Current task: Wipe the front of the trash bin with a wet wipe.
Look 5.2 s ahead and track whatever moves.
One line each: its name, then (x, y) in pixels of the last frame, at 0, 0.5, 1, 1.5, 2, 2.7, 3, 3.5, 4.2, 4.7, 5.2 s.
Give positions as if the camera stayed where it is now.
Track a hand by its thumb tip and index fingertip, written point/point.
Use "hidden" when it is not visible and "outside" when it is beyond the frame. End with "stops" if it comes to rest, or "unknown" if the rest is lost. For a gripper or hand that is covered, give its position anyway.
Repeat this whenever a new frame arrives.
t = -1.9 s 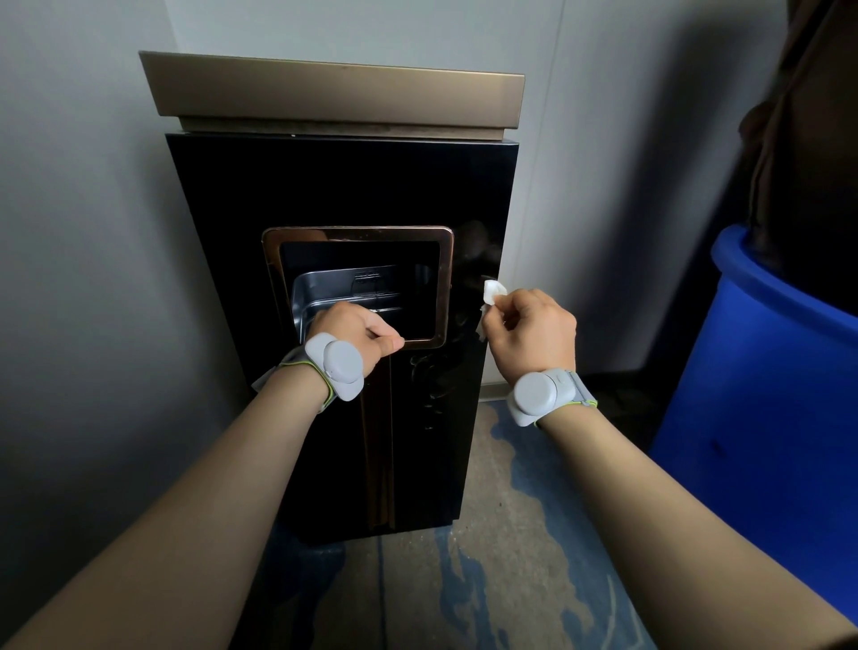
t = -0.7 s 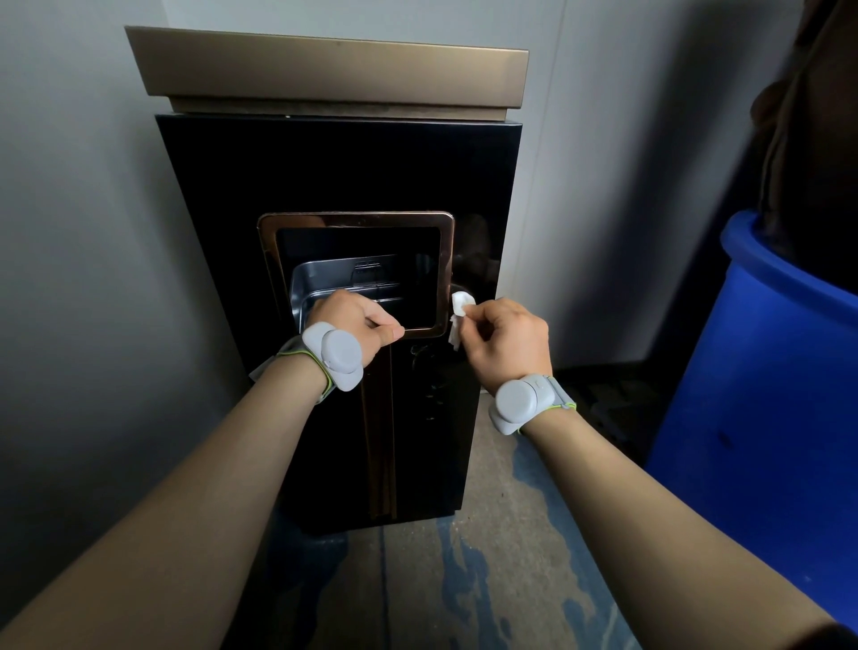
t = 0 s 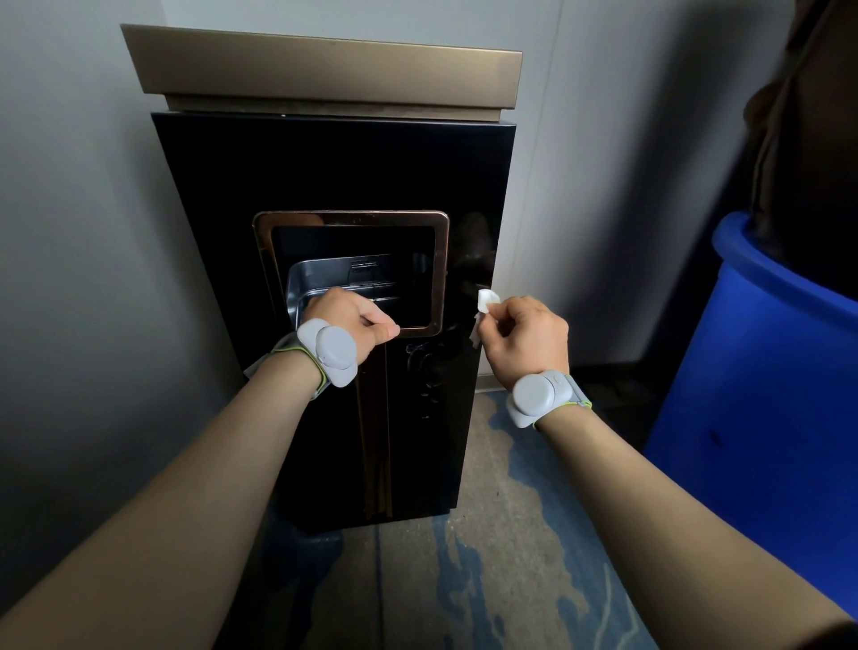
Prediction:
white wet wipe: (484, 308) (449, 330) (442, 332) (456, 326) (479, 323) (424, 358) (394, 364) (390, 352) (424, 346) (447, 341) (473, 340)
right hand: (488, 317)/(493, 328) (453, 335)/(454, 338) (449, 331)/(447, 328) (463, 329)/(463, 330) (484, 330)/(485, 339) (426, 365)/(435, 369) (397, 367)/(403, 368) (391, 351)/(401, 362) (428, 344)/(435, 356) (453, 344)/(460, 354) (478, 347)/(480, 357)

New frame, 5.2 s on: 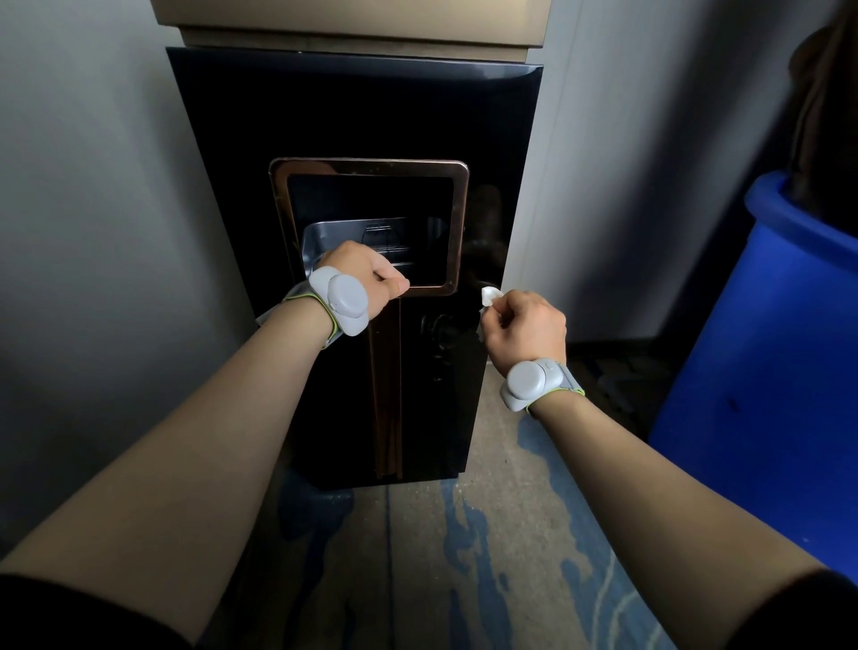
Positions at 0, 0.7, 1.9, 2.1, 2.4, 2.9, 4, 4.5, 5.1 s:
white wet wipe: (488, 302) (404, 322) (439, 324) (450, 321) (465, 320) (485, 319) (402, 340) (427, 343) (456, 341)
right hand: (493, 309)/(495, 319) (408, 325)/(413, 329) (444, 328)/(450, 336) (454, 329)/(458, 337) (468, 330)/(473, 339) (488, 328)/(491, 338) (409, 344)/(413, 346) (432, 348)/(437, 355) (459, 347)/(465, 358)

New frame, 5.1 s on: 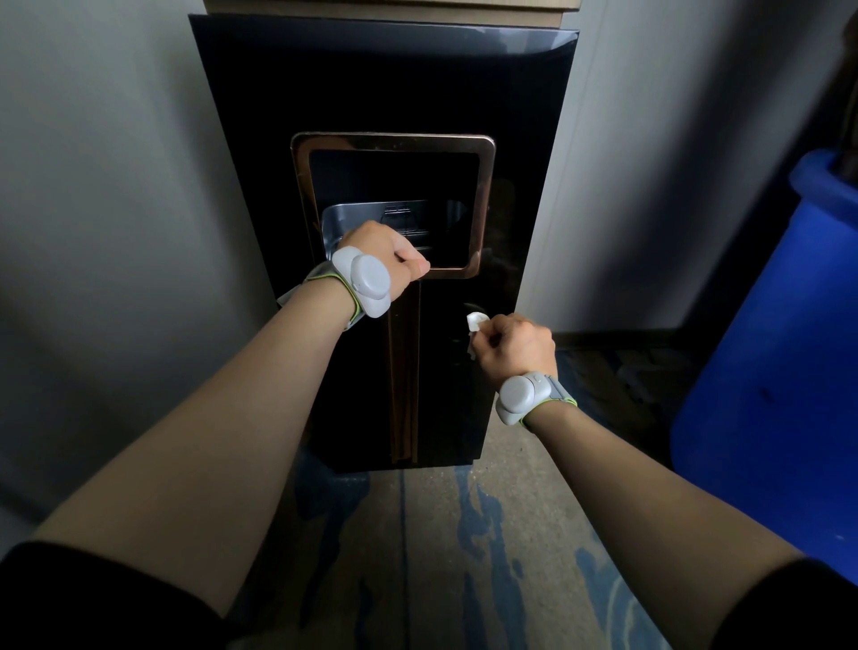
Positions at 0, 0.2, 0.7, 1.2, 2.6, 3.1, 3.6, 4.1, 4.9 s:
white wet wipe: (476, 326) (485, 324) (511, 322) (444, 339) (460, 340) (488, 338) (503, 336) (481, 347) (417, 361)
right hand: (479, 332)/(485, 343) (489, 331)/(495, 343) (514, 331)/(516, 344) (446, 342)/(450, 346) (466, 347)/(470, 356) (492, 344)/(496, 354) (506, 345)/(510, 354) (483, 354)/(497, 367) (423, 364)/(426, 368)

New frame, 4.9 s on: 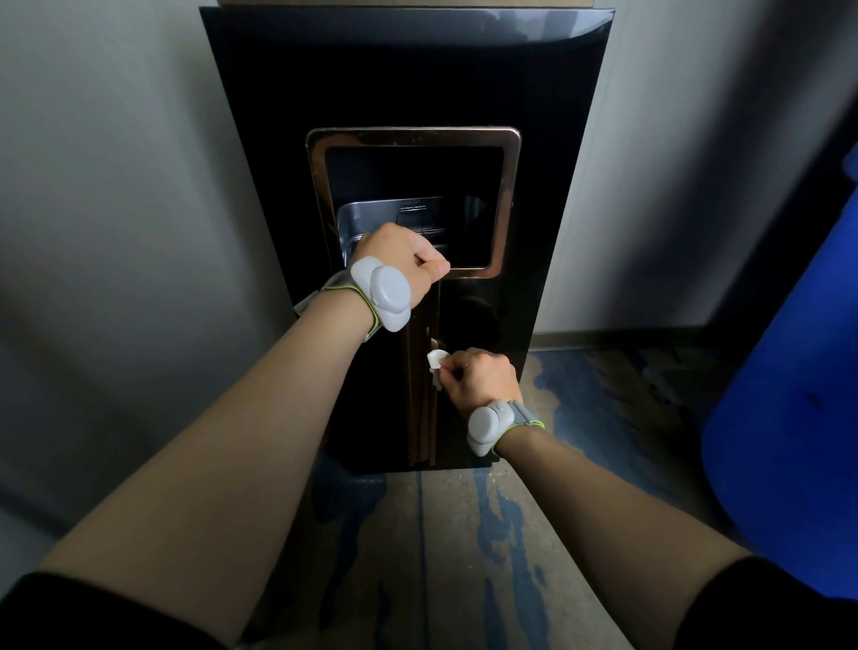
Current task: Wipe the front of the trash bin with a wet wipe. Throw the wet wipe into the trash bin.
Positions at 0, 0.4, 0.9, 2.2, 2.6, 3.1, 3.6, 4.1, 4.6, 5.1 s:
white wet wipe: (436, 363) (453, 369) (484, 367) (543, 346) (491, 298) (468, 278) (475, 275) (471, 272) (531, 155) outside
left hand: (441, 259)/(443, 265) (439, 260)/(441, 268) (440, 260)/(441, 268) (443, 262)/(445, 266) (446, 254)/(450, 247) (465, 239)/(472, 238) (459, 241)/(461, 245) (449, 247)/(469, 240) (509, 128)/(525, 117) outside
right hand: (441, 367)/(445, 371) (461, 375)/(462, 381) (488, 371)/(497, 382) (547, 354)/(559, 368) (501, 286)/(498, 290) (480, 262)/(477, 270) (485, 252)/(485, 270) (507, 238)/(502, 248) (568, 136)/(569, 156) outside

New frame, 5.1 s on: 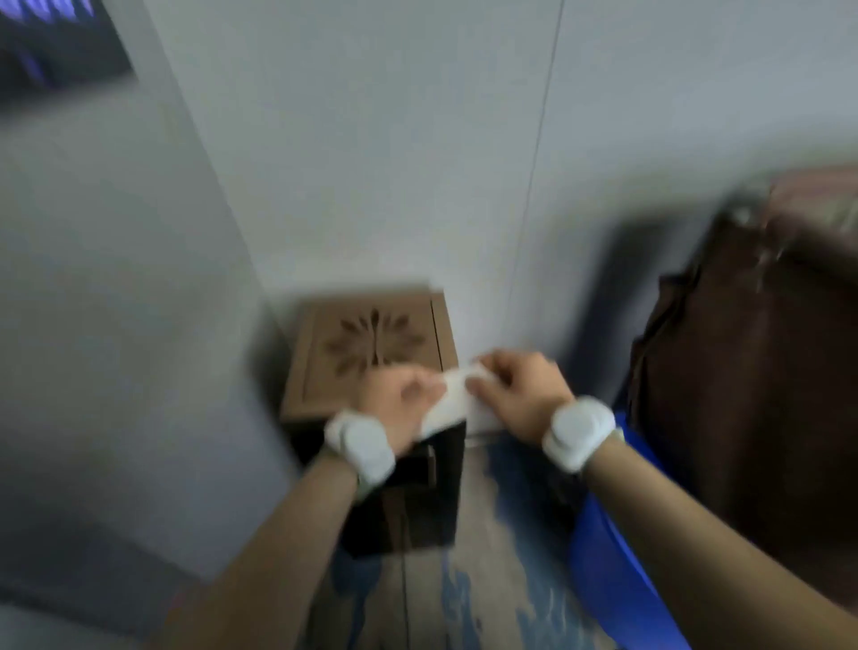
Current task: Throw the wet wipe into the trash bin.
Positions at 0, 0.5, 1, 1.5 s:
white wet wipe: (456, 398) (534, 257) (629, 195) (815, 187)
left hand: (440, 381)/(444, 383) (527, 242)/(533, 246) (629, 172)/(637, 172) (811, 171)/(814, 173)
right hand: (472, 375)/(470, 366) (568, 225)/(552, 228) (658, 165)/(643, 161) (823, 153)/(832, 155)

